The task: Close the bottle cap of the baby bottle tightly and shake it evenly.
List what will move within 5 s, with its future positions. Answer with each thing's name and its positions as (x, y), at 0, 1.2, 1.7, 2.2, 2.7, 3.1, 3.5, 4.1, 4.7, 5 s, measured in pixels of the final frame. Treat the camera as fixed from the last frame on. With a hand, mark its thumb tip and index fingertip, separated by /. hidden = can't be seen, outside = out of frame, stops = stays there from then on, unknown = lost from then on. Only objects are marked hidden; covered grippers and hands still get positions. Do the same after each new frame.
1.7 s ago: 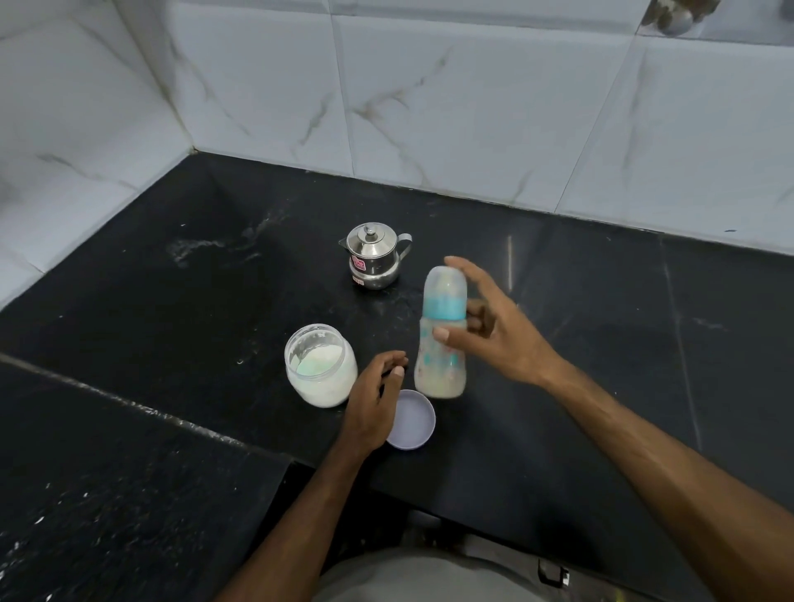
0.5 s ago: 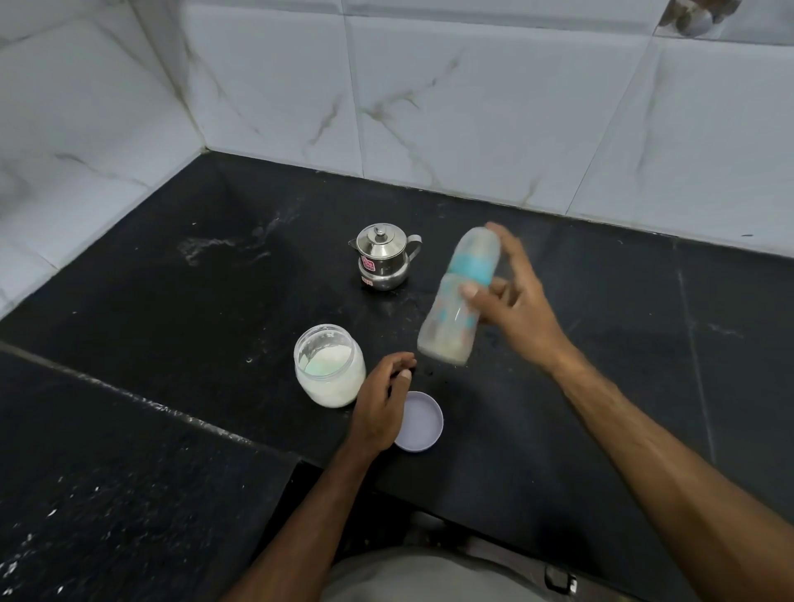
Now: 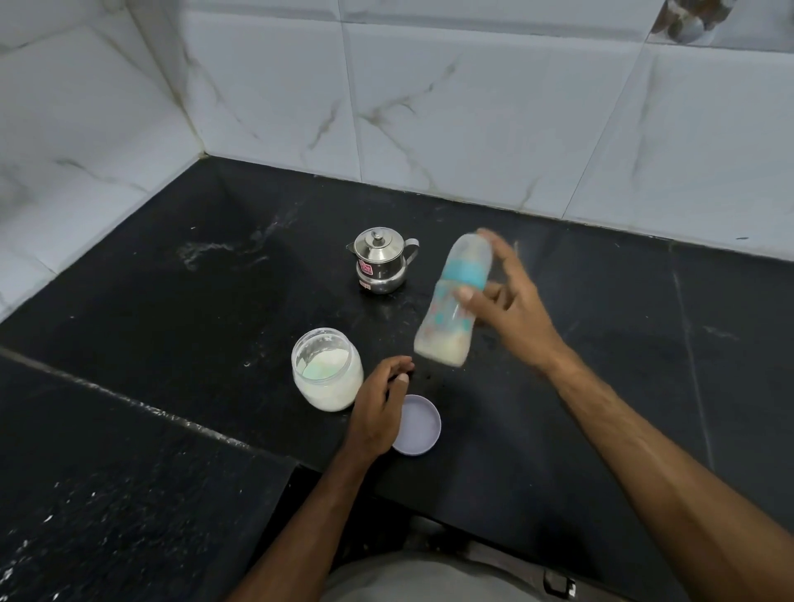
baby bottle with turquoise collar: (453, 300) (452, 296) (447, 305) (439, 306) (446, 310) (462, 278) (467, 267) (460, 279) (438, 335) (436, 345)
right hand: (458, 291)/(478, 236) (455, 289)/(478, 229) (451, 296)/(466, 235) (441, 300)/(458, 234) (446, 304)/(459, 240) (468, 270)/(491, 216) (470, 266)/(497, 214) (468, 271)/(490, 217) (441, 331)/(448, 265) (439, 338)/(444, 271)

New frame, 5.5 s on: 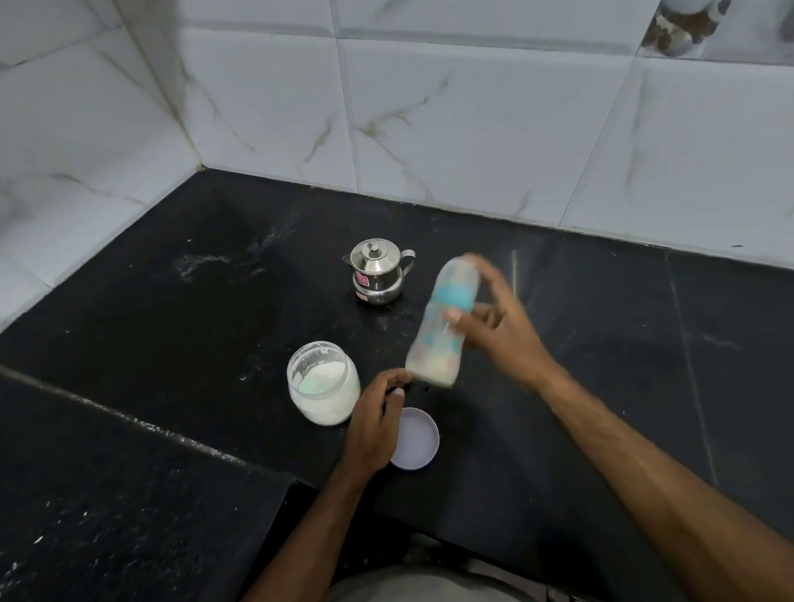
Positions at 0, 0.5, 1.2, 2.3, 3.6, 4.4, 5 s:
baby bottle with turquoise collar: (443, 321) (451, 301) (464, 289) (439, 319) (439, 330) (460, 300) (430, 350)
left hand: (398, 390)/(411, 373) (397, 390)/(409, 372) (396, 391)/(407, 372) (416, 399)/(413, 378) stops
right hand: (448, 314)/(464, 260) (456, 293)/(477, 248) (469, 281)/(492, 244) (444, 311)/(461, 261) (442, 321)/(459, 271) (464, 290)/(488, 249) (434, 344)/(440, 283)

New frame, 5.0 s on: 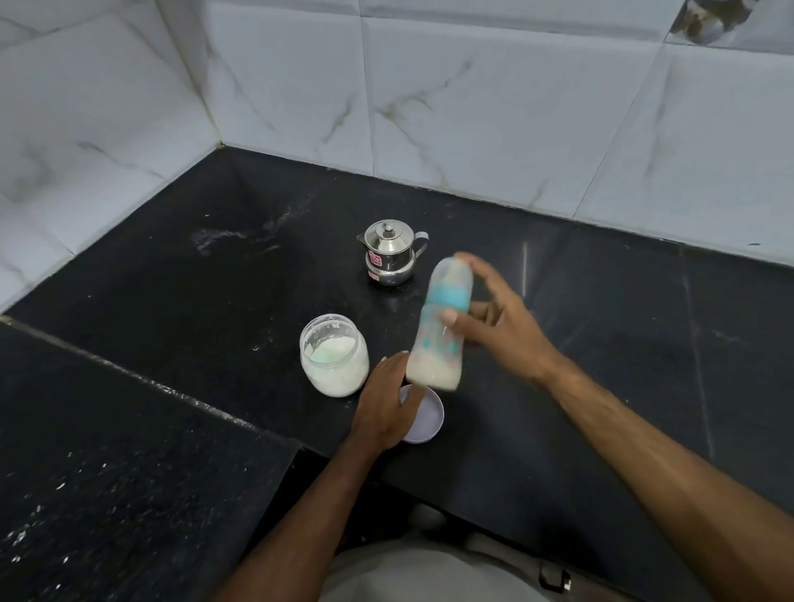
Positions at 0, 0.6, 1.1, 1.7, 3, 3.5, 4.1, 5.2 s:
baby bottle with turquoise collar: (440, 324) (441, 328) (451, 300) (440, 337) (473, 267) (436, 341) (459, 283) (445, 306)
right hand: (445, 318)/(453, 260) (442, 319)/(448, 258) (454, 292)/(472, 240) (443, 331)/(449, 268) (481, 259)/(504, 216) (438, 336)/(439, 272) (463, 278)/(488, 232) (450, 306)/(464, 243)

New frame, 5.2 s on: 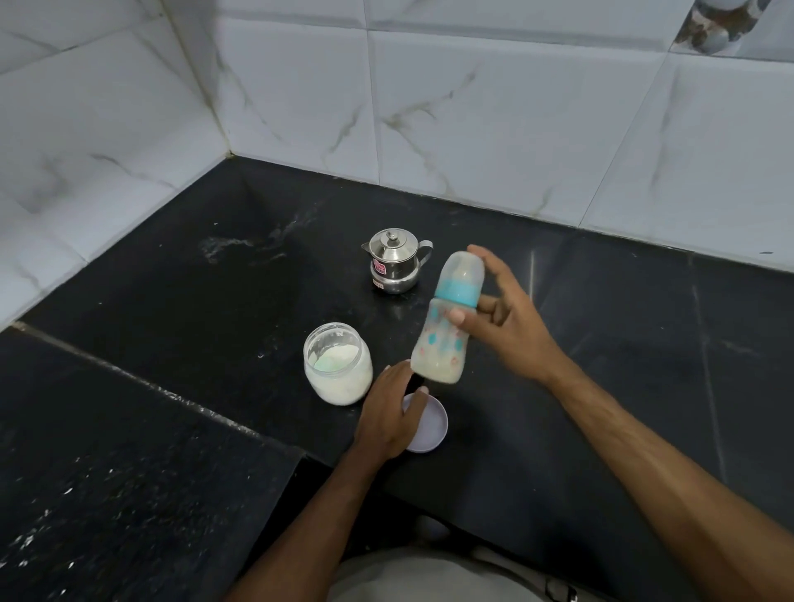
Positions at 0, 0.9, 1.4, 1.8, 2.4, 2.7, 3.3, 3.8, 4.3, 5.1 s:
baby bottle with turquoise collar: (448, 317) (465, 289) (438, 350) (436, 339) (454, 301) (469, 283) (442, 321) (461, 291) (431, 351) (441, 328)
right hand: (452, 317)/(467, 254) (469, 285)/(493, 239) (441, 344)/(446, 278) (438, 336)/(443, 270) (459, 296)/(483, 244) (472, 278)/(500, 232) (447, 316)/(460, 256) (466, 288)/(490, 238) (434, 349)/(437, 282) (444, 324)/(458, 264)

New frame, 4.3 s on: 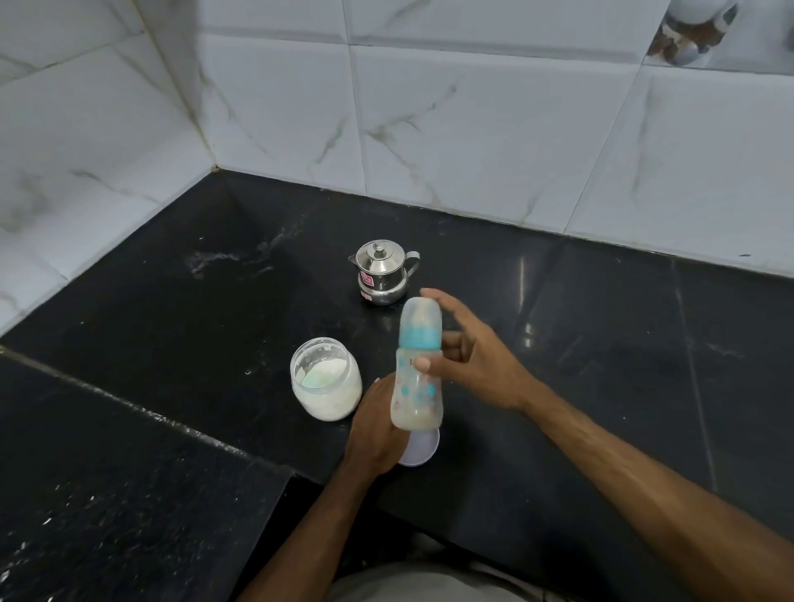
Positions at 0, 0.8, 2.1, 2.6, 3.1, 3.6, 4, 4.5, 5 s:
baby bottle with turquoise collar: (418, 364) (429, 341) (431, 327) (419, 362) (448, 302) (424, 349) (417, 359) (442, 308) (425, 339)
right hand: (421, 362)/(423, 294) (431, 336)/(443, 275) (438, 322)/(452, 267) (419, 358)/(422, 294) (453, 297)/(474, 250) (430, 342)/(439, 281) (419, 356)/(423, 289) (448, 299)/(469, 249) (431, 333)/(445, 274)

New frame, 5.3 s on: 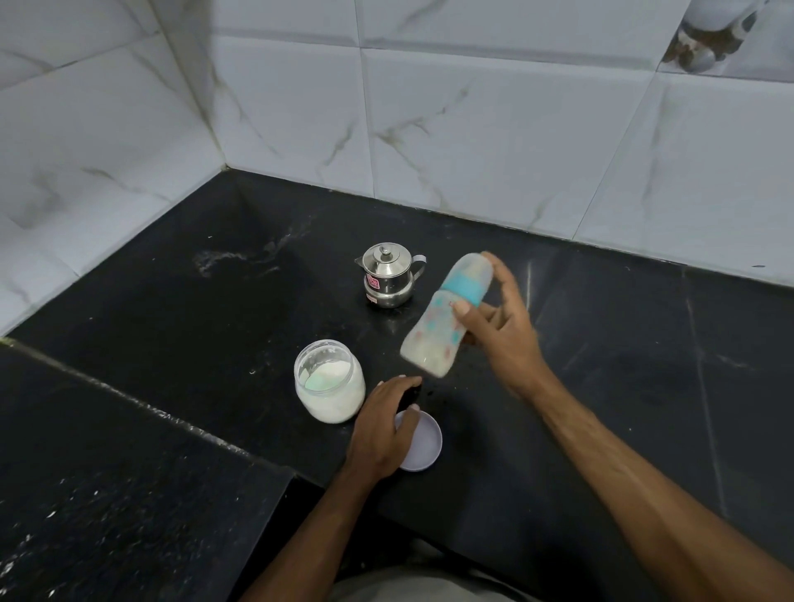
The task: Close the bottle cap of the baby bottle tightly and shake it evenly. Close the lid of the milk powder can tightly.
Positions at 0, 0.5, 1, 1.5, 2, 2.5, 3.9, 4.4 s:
baby bottle with turquoise collar: (448, 314) (422, 373) (445, 310) (426, 353) (422, 364) (419, 284) (418, 295) (418, 295)
round lavender jar lid: (419, 441) (419, 441) (419, 441) (419, 441) (419, 441) (419, 441) (419, 441) (408, 419)
left hand: (413, 402)/(415, 383) (420, 414)/(410, 377) (414, 402)/(417, 383) (415, 402)/(414, 381) (418, 399)/(422, 377) (415, 404)/(419, 379) (445, 473)/(420, 399) (417, 416)/(397, 391)
right hand: (453, 311)/(474, 260) (422, 371)/(424, 303) (451, 304)/(470, 255) (431, 348)/(440, 284) (423, 364)/(426, 303) (411, 299)/(426, 231) (444, 387)/(445, 358) (418, 434)/(416, 374)

